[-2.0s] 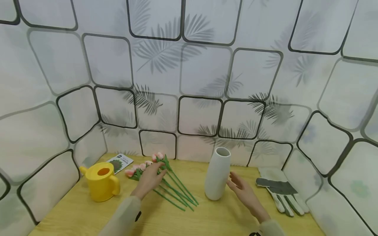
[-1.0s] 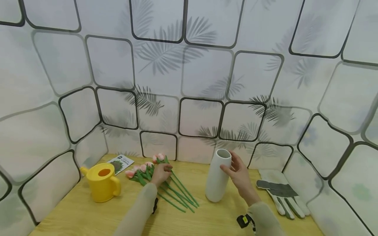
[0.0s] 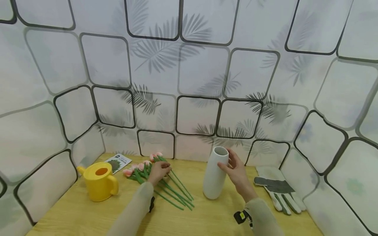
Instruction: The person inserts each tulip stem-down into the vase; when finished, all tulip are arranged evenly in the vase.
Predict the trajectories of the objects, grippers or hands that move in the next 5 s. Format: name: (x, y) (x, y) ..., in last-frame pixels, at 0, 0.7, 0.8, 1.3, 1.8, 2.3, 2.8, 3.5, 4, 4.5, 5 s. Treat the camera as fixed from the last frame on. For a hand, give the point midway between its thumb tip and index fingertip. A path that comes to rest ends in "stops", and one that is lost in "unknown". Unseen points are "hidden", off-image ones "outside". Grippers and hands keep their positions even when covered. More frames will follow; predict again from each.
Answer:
pink tulip with green stem: (169, 172) (168, 158) (168, 157) (165, 149) (166, 140) (168, 134) (174, 130) (183, 123) (192, 122) (200, 122) (212, 127)
left hand: (171, 166) (166, 152) (166, 150) (164, 143) (165, 134) (167, 129) (174, 124) (186, 121) (195, 122) (204, 124) (214, 131)

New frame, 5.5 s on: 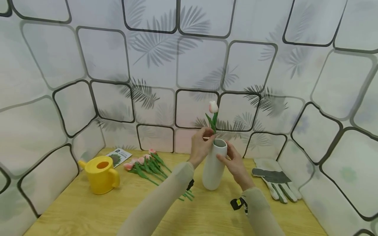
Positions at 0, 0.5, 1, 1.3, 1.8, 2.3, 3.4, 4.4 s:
pink tulip with green stem: (214, 125) (224, 130) (227, 136) stops
left hand: (215, 133) (220, 137) (221, 139) (220, 139) (207, 143) (193, 149) (164, 155) (151, 172)

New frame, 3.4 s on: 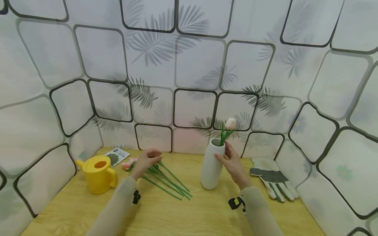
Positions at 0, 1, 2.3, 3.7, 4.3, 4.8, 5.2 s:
pair of pink and white tulips: (153, 173) (153, 173) (152, 167) (153, 150) (154, 145) (156, 142) (160, 138)
left hand: (162, 155) (149, 172) (151, 161) (155, 146) (157, 142) (158, 138) (162, 134)

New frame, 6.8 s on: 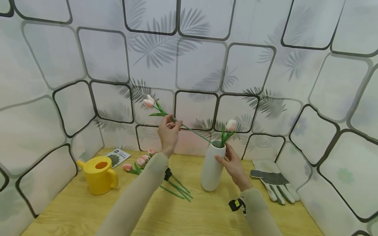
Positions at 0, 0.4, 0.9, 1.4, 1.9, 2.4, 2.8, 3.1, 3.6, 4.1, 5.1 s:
pair of pink and white tulips: (175, 121) (183, 116) (193, 115) (204, 120) (211, 122) (215, 127) (217, 128) (219, 130) (221, 134) stops
left hand: (179, 117) (187, 115) (199, 117) (209, 124) (215, 131) (217, 134) (219, 136) (219, 137) (219, 138) (219, 139) (194, 145)

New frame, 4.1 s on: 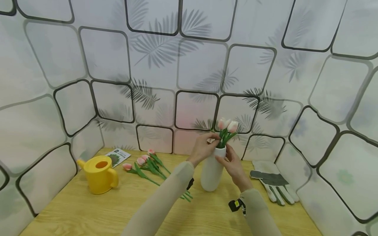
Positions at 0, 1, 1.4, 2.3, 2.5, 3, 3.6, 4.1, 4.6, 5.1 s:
pink tulip with green stem: (158, 173) (158, 173) (158, 173) (158, 173) (158, 173) (158, 173) (163, 171) (163, 164) (162, 157) (166, 149)
left hand: (219, 139) (194, 146) (179, 151) (160, 166) (157, 169) (155, 172) (158, 170) (157, 162) (157, 156) (159, 145)

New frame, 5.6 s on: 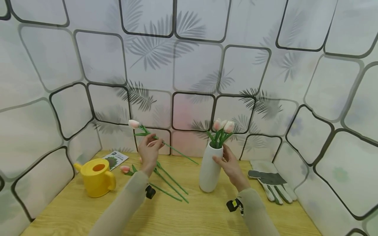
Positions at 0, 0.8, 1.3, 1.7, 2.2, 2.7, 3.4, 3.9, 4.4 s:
pink tulip with green stem: (161, 142) (167, 128) (174, 119) (184, 117) (191, 119) (198, 122) (206, 130) (210, 133) (212, 136)
left hand: (160, 136) (167, 123) (176, 116) (188, 114) (195, 119) (204, 124) (210, 136) (211, 139) (212, 140)

